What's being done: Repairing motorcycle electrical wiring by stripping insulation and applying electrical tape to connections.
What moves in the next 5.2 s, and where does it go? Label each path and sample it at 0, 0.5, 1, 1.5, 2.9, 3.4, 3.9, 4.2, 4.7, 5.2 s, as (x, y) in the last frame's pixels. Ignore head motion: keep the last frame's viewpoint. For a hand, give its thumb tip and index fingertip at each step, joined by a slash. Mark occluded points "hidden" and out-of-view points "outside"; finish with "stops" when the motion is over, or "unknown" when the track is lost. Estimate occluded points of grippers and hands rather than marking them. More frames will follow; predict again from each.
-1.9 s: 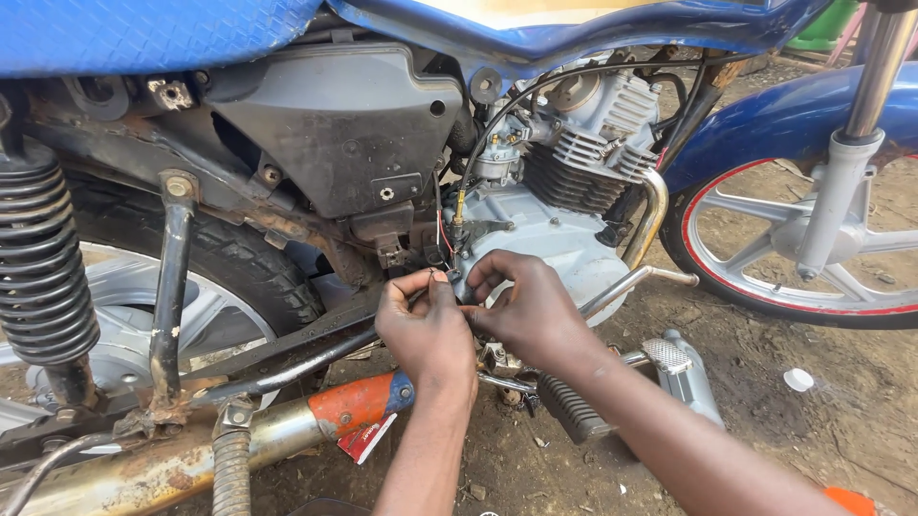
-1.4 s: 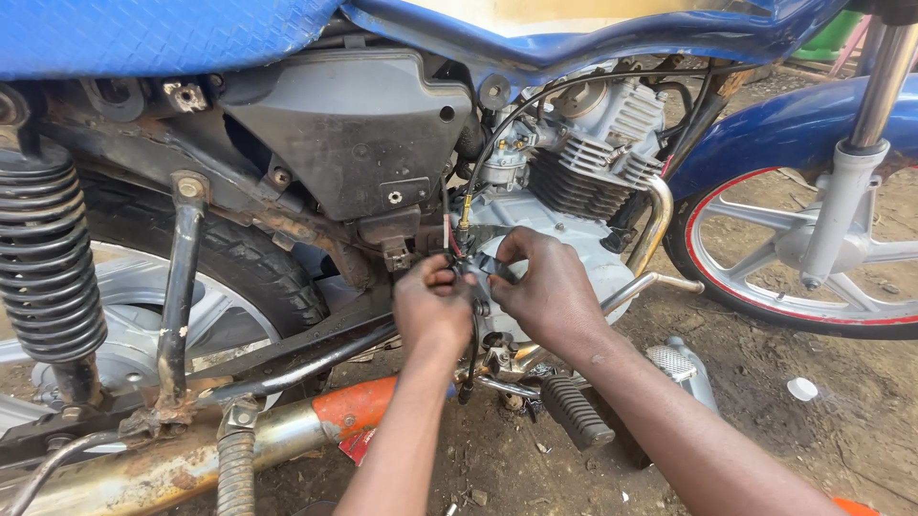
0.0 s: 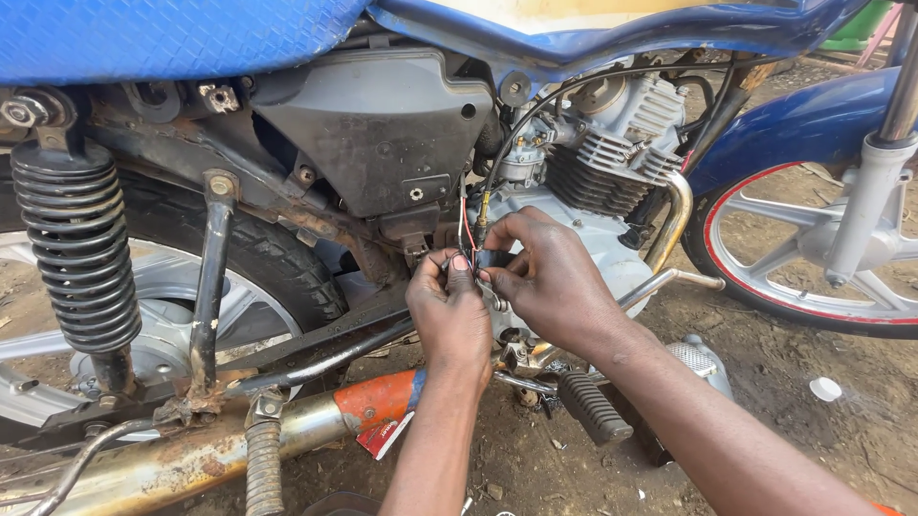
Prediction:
black electrical tape roll: (496, 259) (500, 261) (516, 242) (510, 227) (493, 252) (478, 220) (474, 221) (493, 236) (502, 252) (474, 228)
black-sleeved wire bundle: (475, 268) (478, 266) (478, 255) (484, 244) (480, 252) (483, 249) (483, 246) (476, 237) (477, 244) (499, 248)
left hand: (454, 254)/(465, 253) (460, 257)/(473, 255) (468, 249)/(479, 243) (478, 249)/(472, 238) (465, 249)/(474, 257) (486, 255)/(492, 257) (477, 250)/(487, 254) (467, 243)/(475, 243) (461, 244)/(463, 259) (500, 255)/(505, 253)
right hand: (493, 272)/(485, 247) (505, 271)/(506, 264) (515, 245)/(522, 243) (504, 232)/(513, 221) (484, 267)/(487, 215) (519, 226)/(500, 185) (491, 222)/(504, 185) (487, 238)/(488, 206) (510, 270)/(496, 221) (518, 239)/(489, 210)

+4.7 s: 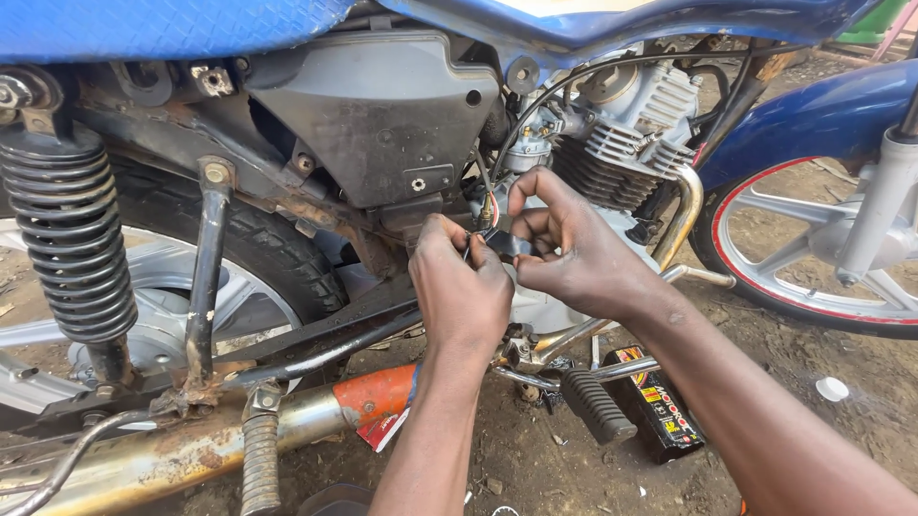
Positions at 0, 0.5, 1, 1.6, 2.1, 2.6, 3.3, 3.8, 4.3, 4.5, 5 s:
black electrical tape roll: (509, 247) (482, 221) (488, 231) (490, 232) (495, 232) (504, 228) (521, 244) (519, 247) (544, 248) (551, 233) (555, 210)
black-sleeved wire bundle: (485, 238) (510, 242) (498, 245) (500, 246) (491, 248) (502, 241) (502, 245) (501, 240) (512, 241) (516, 245) (519, 245)
left hand: (467, 238)/(469, 253) (508, 250)/(512, 248) (496, 254)/(502, 251) (489, 254)/(494, 258) (486, 258)/(499, 259) (504, 249)/(507, 239) (481, 251)/(499, 245) (518, 217)/(511, 211) (514, 206)/(509, 214) (516, 209)/(503, 228) (519, 207)/(500, 224)
right hand: (517, 265)/(504, 215) (527, 233)/(498, 202) (529, 207)/(502, 162) (504, 259)/(502, 246) (516, 234)/(506, 217) (502, 231)/(512, 200) (510, 254)/(518, 232) (510, 267)/(516, 251) (543, 268)/(533, 254) (555, 253)/(537, 224) (539, 219)/(545, 209)

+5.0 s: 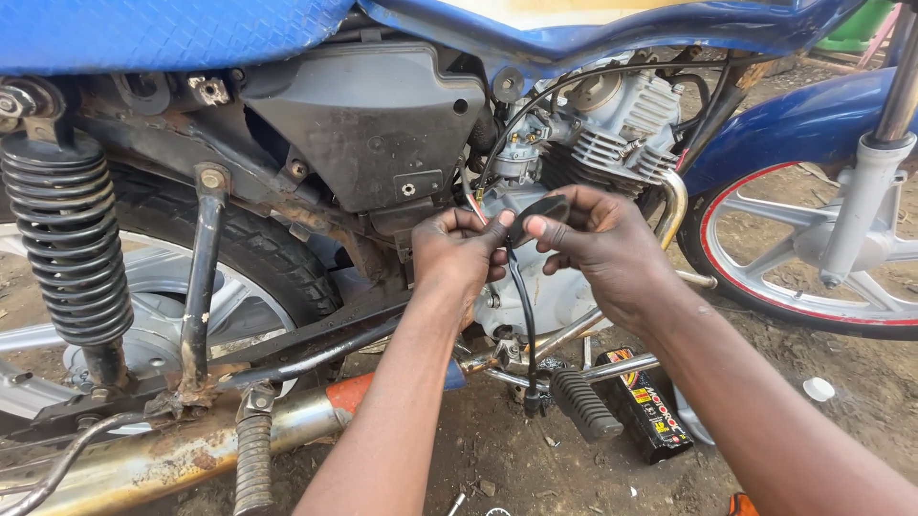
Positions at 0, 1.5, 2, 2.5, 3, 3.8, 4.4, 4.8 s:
black electrical tape roll: (542, 215) (521, 245) (543, 250) (537, 253) (531, 256) (502, 228) (500, 273) (517, 276)
black-sleeved wire bundle: (509, 249) (493, 255) (507, 253) (489, 252) (512, 252) (497, 252) (496, 242) (497, 250)
left hand: (508, 213)/(491, 229) (489, 235)/(489, 230) (503, 239)/(497, 233) (496, 239)/(490, 229) (516, 233)/(509, 227) (483, 226)/(480, 232) (492, 234)/(485, 228) (511, 265)/(499, 236)
right hand: (527, 224)/(533, 214) (528, 257)/(498, 251) (526, 253)/(540, 255) (505, 288)/(500, 295) (497, 250)/(519, 247) (514, 244)/(523, 222) (492, 270)/(523, 247) (507, 269)/(525, 250)

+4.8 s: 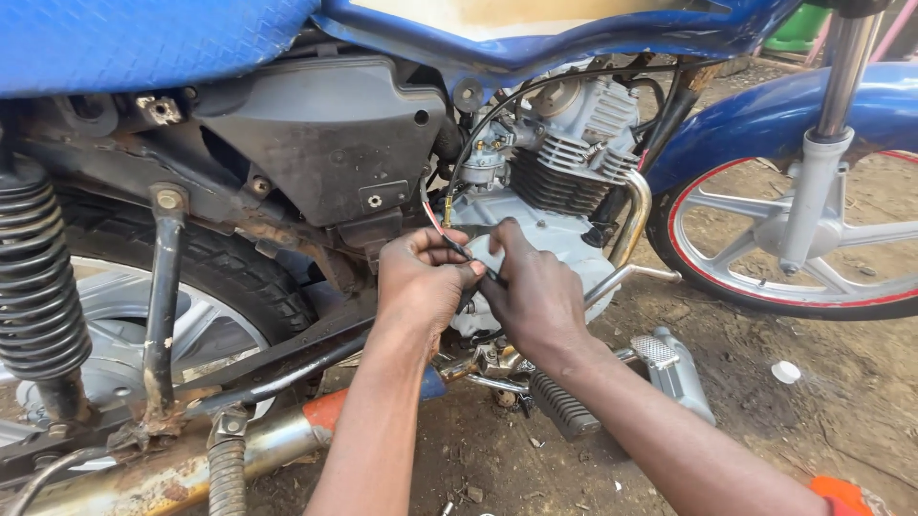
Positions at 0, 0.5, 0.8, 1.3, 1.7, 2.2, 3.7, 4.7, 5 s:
black electrical tape roll: (489, 281) (476, 274) (471, 275) (498, 272) (486, 269) (472, 274) (495, 284) hidden hidden
black-sleeved wire bundle: (468, 257) (462, 269) (454, 269) (468, 265) (461, 269) (460, 260) (468, 275) (462, 271) (449, 275)
left hand: (482, 270)/(469, 242) (456, 267)/(461, 250) (444, 267)/(450, 257) (467, 255)/(465, 244) (453, 257)/(452, 244) (465, 250)/(463, 243) (460, 265)/(468, 259) (461, 266)/(473, 274) (445, 262)/(457, 261)
right hand: (478, 275)/(496, 255) (496, 282)/(471, 271) (492, 296)/(476, 286) (476, 283)/(489, 274) (464, 276)/(473, 288) (484, 285)/(472, 304) (481, 299)/(500, 287) (471, 278)/(481, 288) (468, 305)/(481, 334)

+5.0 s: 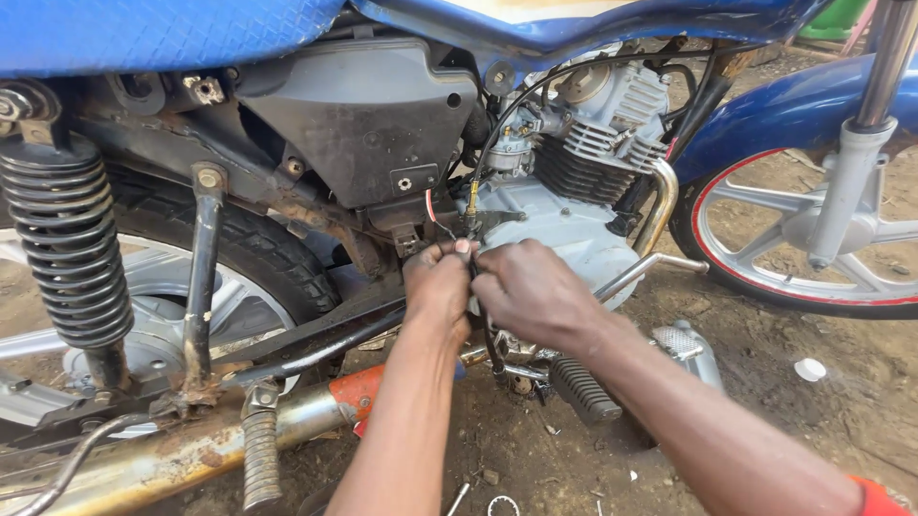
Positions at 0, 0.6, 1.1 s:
black-sleeved wire bundle: (472, 259) (486, 254) (469, 280)
left hand: (468, 246)/(479, 246) (485, 238)/(486, 241) (482, 292)/(479, 289)
right hand: (492, 288)/(504, 317) (483, 409)/(507, 394) (511, 394)/(502, 405)

